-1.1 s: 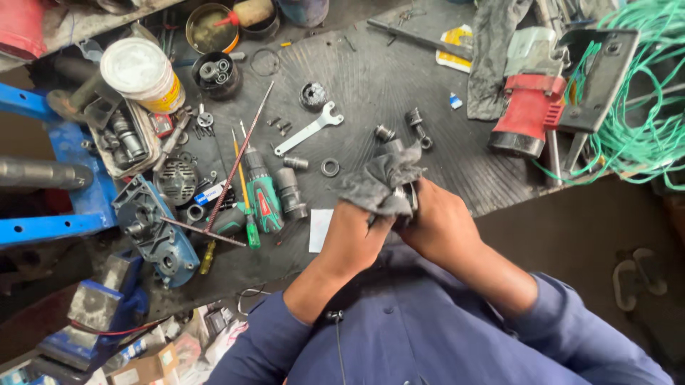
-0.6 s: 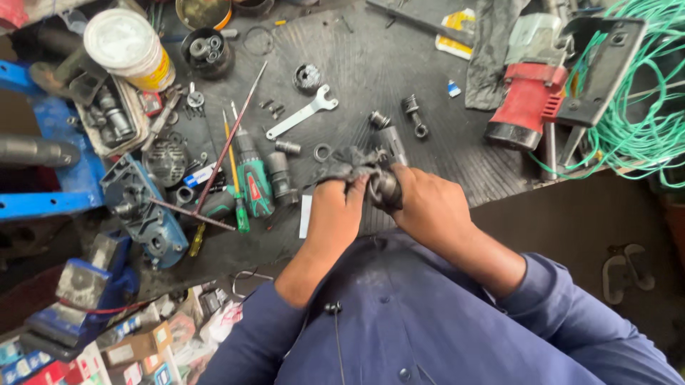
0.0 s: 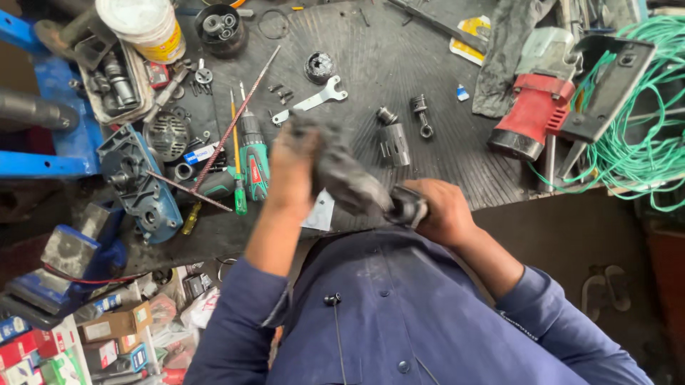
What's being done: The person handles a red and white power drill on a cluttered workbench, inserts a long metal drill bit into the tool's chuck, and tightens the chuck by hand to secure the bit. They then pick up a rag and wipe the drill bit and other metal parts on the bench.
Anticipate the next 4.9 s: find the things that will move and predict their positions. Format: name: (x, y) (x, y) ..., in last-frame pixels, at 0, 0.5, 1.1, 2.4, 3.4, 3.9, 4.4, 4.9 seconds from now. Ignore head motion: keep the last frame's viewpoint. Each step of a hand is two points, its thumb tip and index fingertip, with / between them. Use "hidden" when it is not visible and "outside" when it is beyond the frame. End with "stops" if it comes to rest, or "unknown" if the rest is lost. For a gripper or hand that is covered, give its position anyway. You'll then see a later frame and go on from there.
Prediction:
grey cleaning rag: (340, 171) (365, 204) (393, 227) (366, 184) (422, 147) (442, 179) (369, 172) (332, 161)
long steel cylinder barrel with black collar: (407, 206) (434, 224) (421, 202) (444, 77) stops
left hand: (314, 129)/(314, 118) (360, 218)/(348, 155) (390, 279)/(391, 266) (366, 222)/(367, 183) (441, 213)/(429, 136) (441, 208)/(441, 187) (399, 180)/(372, 144) (333, 167)/(314, 159)
right hand: (403, 213)/(403, 184) (415, 216)/(422, 193) (432, 195)/(420, 172) (409, 201)/(392, 177) (433, 167)/(429, 136) (435, 164)/(421, 168) (431, 151)/(430, 153) (431, 135)/(443, 129)

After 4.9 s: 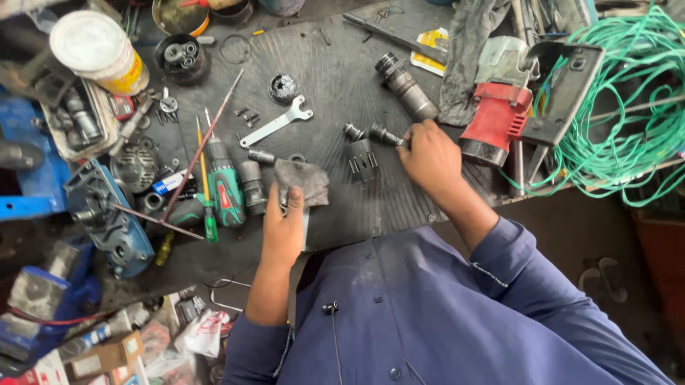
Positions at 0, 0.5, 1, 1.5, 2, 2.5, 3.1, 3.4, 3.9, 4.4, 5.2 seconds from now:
grey cleaning rag: (302, 181) (291, 166) (281, 164) (352, 205) (340, 181) (340, 211) (334, 197) (342, 190) (351, 214) (374, 202) (305, 231)
small piston with connecting rod: (389, 137) (428, 169) (408, 193) (383, 184) (365, 189) (369, 196) (356, 209) (367, 201) (380, 199) (394, 195) (442, 180)
left hand: (301, 188)/(284, 179) (280, 186)/(287, 169) (226, 140)/(256, 139) (344, 180)/(350, 161) (340, 185)/(354, 176) (331, 182)/(347, 175) (334, 177)/(332, 171) (357, 188)/(351, 184) (342, 172)/(351, 161) (376, 169)/(380, 169) (270, 210)/(294, 194)
right hand: (399, 147)/(410, 140) (441, 174)/(450, 165) (429, 199)/(434, 191) (414, 183)/(407, 180) (391, 218)/(399, 201) (410, 225)/(413, 208) (385, 216)/(373, 231) (383, 210)/(377, 229) (414, 228)/(427, 224) (423, 221)/(431, 204) (469, 190)/(456, 198)

